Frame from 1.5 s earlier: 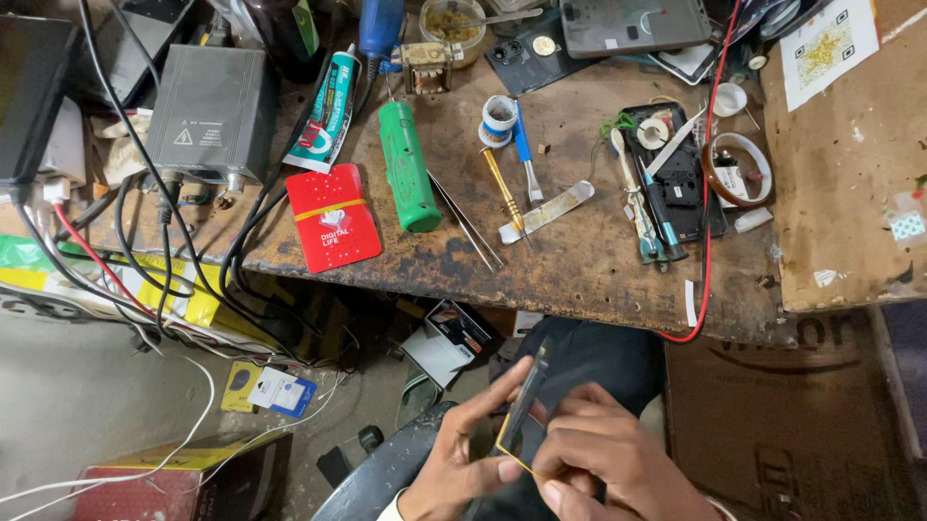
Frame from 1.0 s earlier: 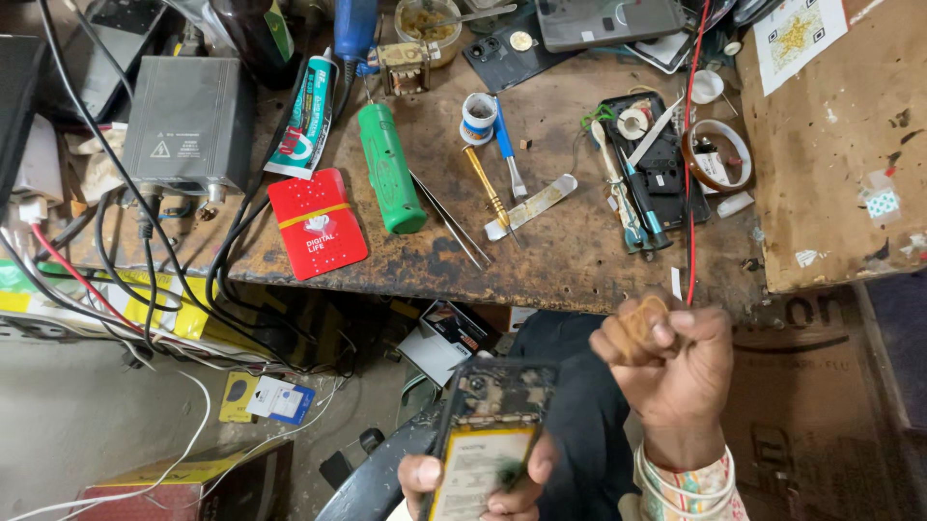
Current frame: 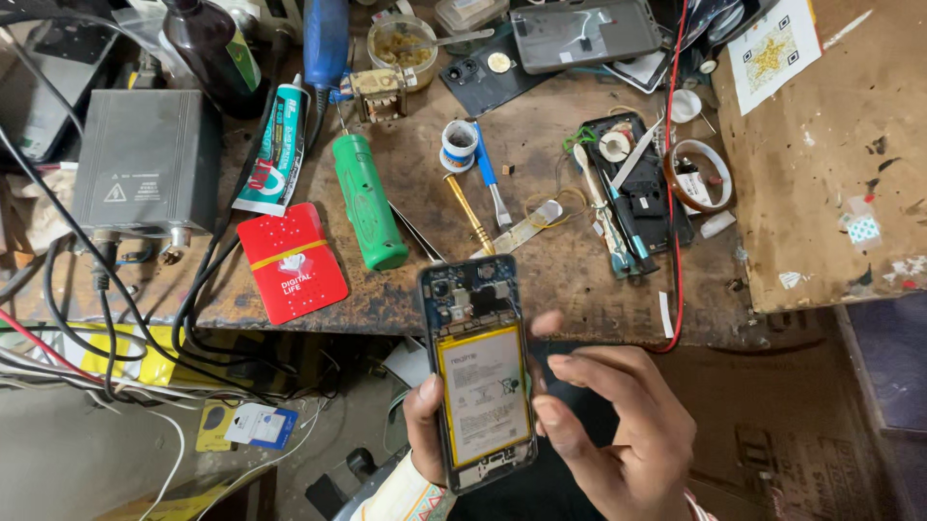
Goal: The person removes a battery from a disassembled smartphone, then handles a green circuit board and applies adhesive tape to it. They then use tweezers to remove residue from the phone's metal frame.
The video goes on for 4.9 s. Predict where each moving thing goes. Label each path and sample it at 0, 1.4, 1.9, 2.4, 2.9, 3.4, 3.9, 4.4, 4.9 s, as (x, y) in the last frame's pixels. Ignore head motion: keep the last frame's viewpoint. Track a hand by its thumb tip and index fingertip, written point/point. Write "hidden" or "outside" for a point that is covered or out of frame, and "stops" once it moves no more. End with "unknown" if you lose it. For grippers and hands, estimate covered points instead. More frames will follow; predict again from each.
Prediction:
black smartphone frame: (478, 372) (400, 371) (389, 349) (398, 368) (419, 377) (401, 378) (400, 379) (409, 387) (372, 375)
yellow-edged phone battery: (484, 394) (442, 390) (452, 390) (576, 270) (547, 269) stops
left hand: (426, 379)/(514, 314) (390, 395)/(465, 313) (378, 380)/(450, 313) (377, 381)/(463, 311) (413, 389)/(484, 341) (414, 393)/(484, 318) (427, 387)/(481, 322) (425, 403)/(481, 310) (373, 385)/(468, 315)
right hand: (555, 401)/(572, 361) (473, 379)/(493, 362) (474, 390)/(505, 365) (602, 260)/(638, 233) (478, 432)/(500, 360) (468, 441)/(495, 373) (447, 450)/(486, 377) (479, 421)/(515, 341) (558, 466)/(605, 398)

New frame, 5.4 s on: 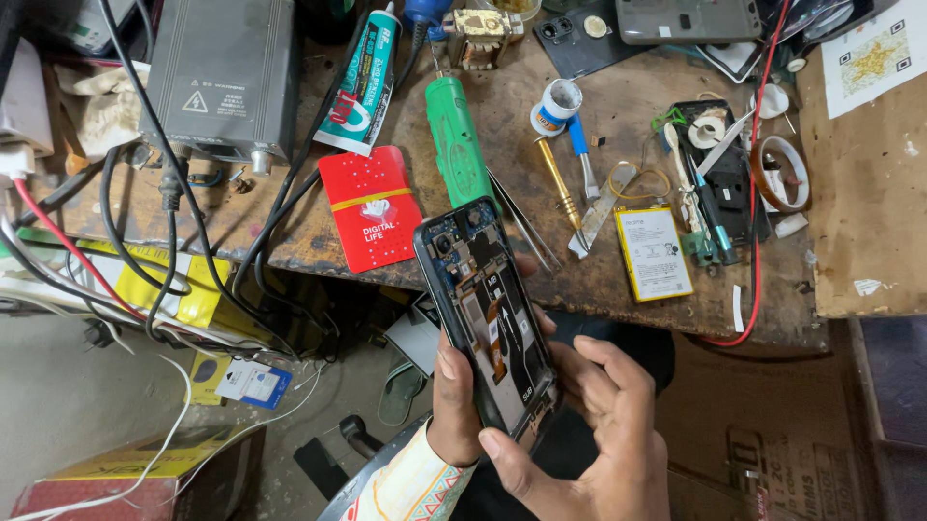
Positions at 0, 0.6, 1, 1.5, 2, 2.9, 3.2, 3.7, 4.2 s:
black smartphone frame: (490, 327) (697, 257) (662, 208) (650, 200) stops
green-backed display panel with flex cable: hidden (459, 314) (459, 315) (462, 315) (458, 328) (443, 318) (444, 320) (503, 346) (495, 339)
left hand: (439, 362)/(506, 273) (393, 312)/(473, 229) (369, 298)/(461, 217) (383, 315)/(475, 222) (385, 337)/(469, 240) (364, 342)/(462, 242) (366, 344)/(457, 235) (473, 477)/(532, 298) (427, 434)/(549, 277)
right hand: (497, 438)/(589, 339) (691, 386)/(759, 320) (627, 258)/(719, 244) (613, 384)/(649, 342) (569, 401)/(591, 336) (524, 418)/(519, 381) (525, 421)/(519, 377) (598, 372)/(538, 355) (516, 462)/(525, 330)

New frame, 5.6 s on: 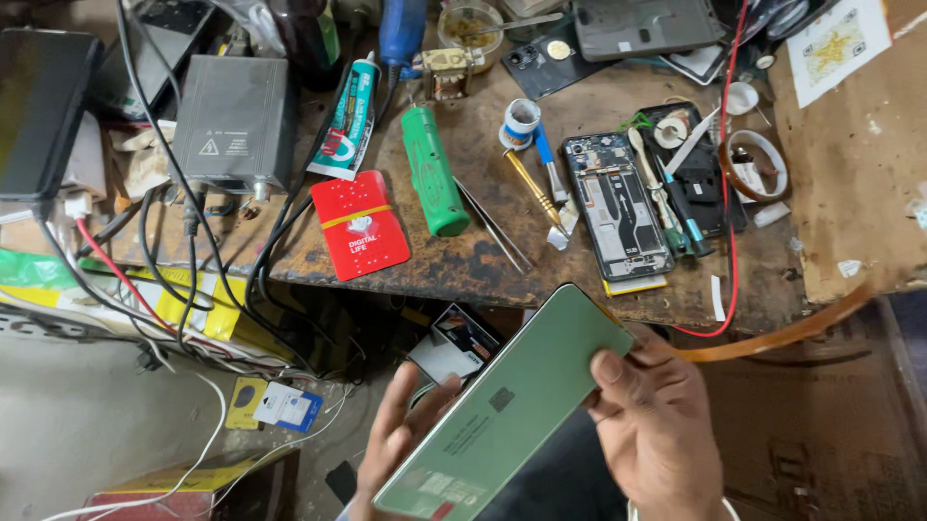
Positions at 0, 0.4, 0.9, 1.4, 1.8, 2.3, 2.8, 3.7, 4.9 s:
green-backed display panel with flex cable: (504, 408) (544, 391) (513, 378) (501, 370) (487, 377) (514, 328) (461, 307) (456, 321) (466, 329)
left hand: (391, 426)/(414, 364) (555, 414)/(557, 378) (513, 386)/(518, 347) (487, 381)/(499, 334) (493, 379)/(504, 343) (508, 358)/(527, 313) (444, 329)/(471, 291) (423, 339)/(456, 301) (449, 354)/(463, 308)
right hand: (615, 362)/(592, 335) (619, 384)/(643, 335) (544, 409)/(532, 395) (525, 399)/(522, 383) (509, 403)/(502, 400) (546, 347)/(537, 337) (487, 332)/(480, 328) (480, 337)/(472, 339) (484, 334)/(503, 300)

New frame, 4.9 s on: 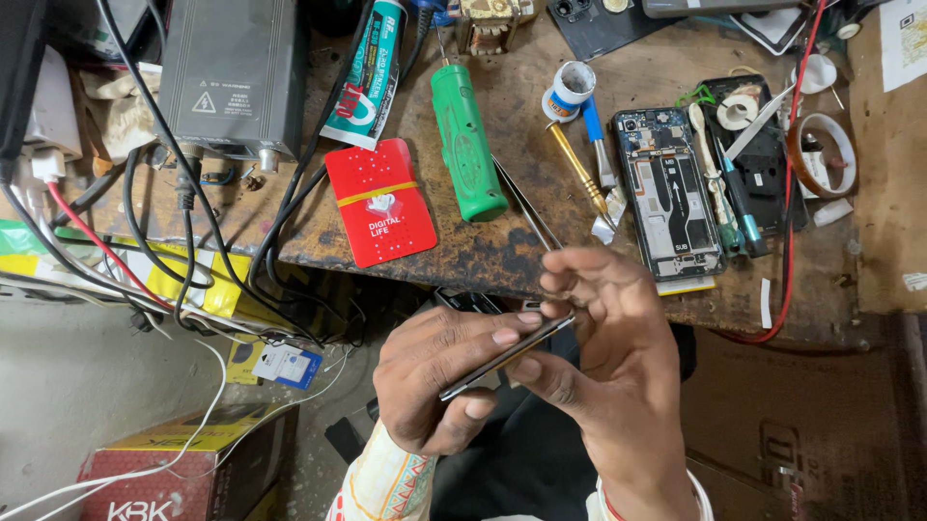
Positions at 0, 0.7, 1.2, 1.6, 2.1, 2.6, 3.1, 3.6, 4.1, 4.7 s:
green-backed display panel with flex cable: (507, 357) (505, 399) (513, 409) (528, 427) (530, 427) (535, 420) (530, 412) (538, 398) (583, 359) (658, 343)
green rotary tool: (466, 142) (466, 142) (466, 142) (466, 142) (466, 142) (466, 142) (466, 142) (466, 142) (466, 142) (487, 139)
left hand: (493, 399)/(506, 333) (514, 354)/(503, 353) (530, 363)/(521, 361) (533, 369)/(521, 372) (526, 379)/(535, 368) (546, 382)/(542, 365) (542, 362)/(545, 359) (557, 395)/(559, 354) (538, 376)/(535, 325) (533, 187)/(431, 113)
right hand: (527, 361)/(549, 317) (524, 378)/(527, 344) (542, 389)/(535, 359) (562, 387)/(555, 363) (573, 392)/(561, 362) (576, 373)/(576, 347) (576, 367)/(574, 343) (598, 355)/(588, 331) (675, 328)/(676, 300) (781, 344)/(797, 325)

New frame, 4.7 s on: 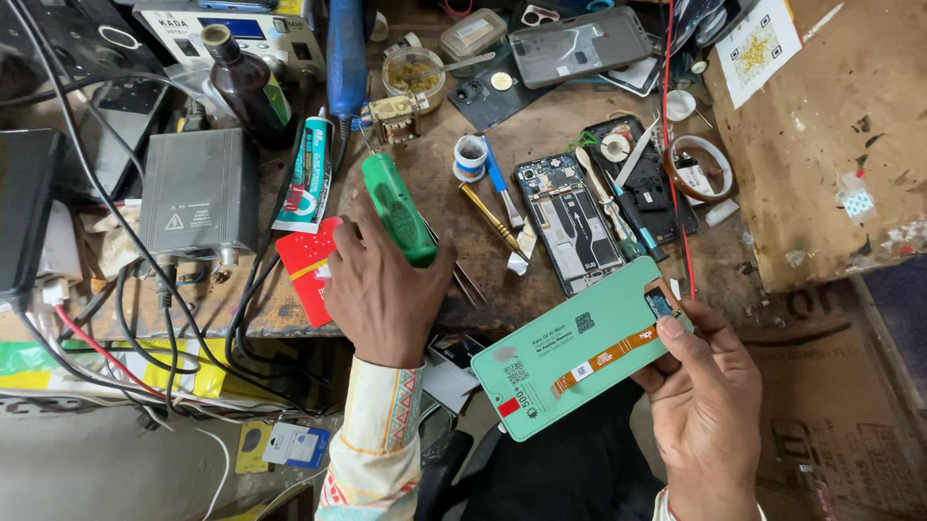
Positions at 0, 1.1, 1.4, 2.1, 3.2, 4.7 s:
green-backed display panel with flex cable: (581, 347) (601, 367) (568, 388) (405, 267) (385, 246) (379, 241)
green rotary tool: (397, 208) (370, 153) (385, 151) (387, 164) stops
amber tape roll: (698, 168) (698, 168) (698, 168) (698, 168) (698, 168) (557, 449)
left hand: (446, 238)/(356, 198) (352, 198)/(347, 132) (365, 193)/(365, 129) (344, 257)/(298, 183) (385, 291)/(357, 203) (510, 461)/(541, 448)
right hand: (674, 327)/(686, 308) (698, 344)/(711, 324) (670, 356)/(680, 329) (480, 254)/(493, 230) (662, 233)/(671, 214) (607, 446)/(582, 440)

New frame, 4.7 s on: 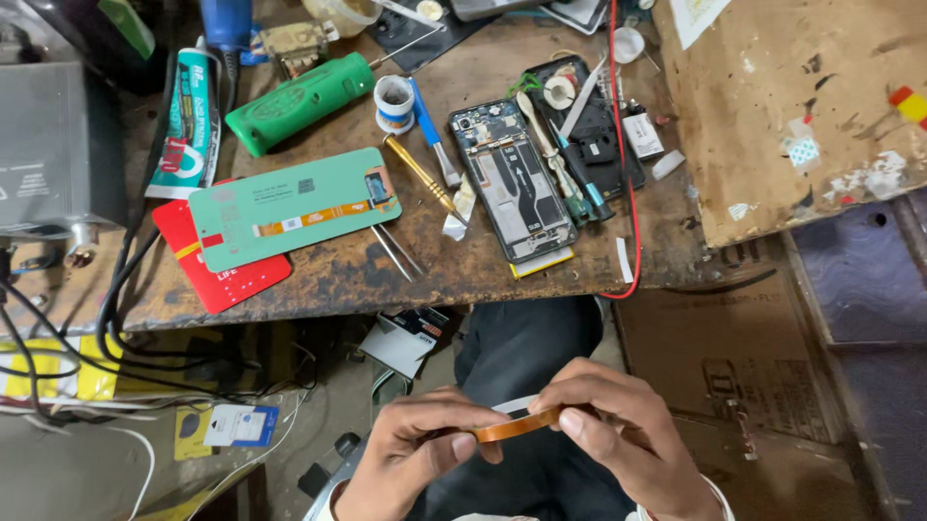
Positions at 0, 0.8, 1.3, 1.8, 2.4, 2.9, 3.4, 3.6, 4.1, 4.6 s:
amber tape roll: (519, 418) (554, 355) (559, 353) (552, 353) (520, 422) hidden hidden hidden hidden (679, 220)
left hand: (467, 442)/(500, 424) (479, 405)/(476, 378) (517, 417)/(501, 383) (503, 415)/(493, 392) (457, 448)/(457, 436) (449, 470)/(446, 472) (457, 445)/(461, 446) (455, 443)/(458, 443) (446, 447)/(455, 442) (425, 418)/(425, 406)
right hand: (569, 420)/(543, 413) (540, 425)/(552, 393) (532, 425)/(540, 396) (539, 432)/(537, 396) (552, 461)/(551, 443) (610, 460)/(630, 440) (651, 443)/(677, 423) (659, 432)/(684, 410) (646, 371)/(670, 352) (640, 227)/(666, 228)

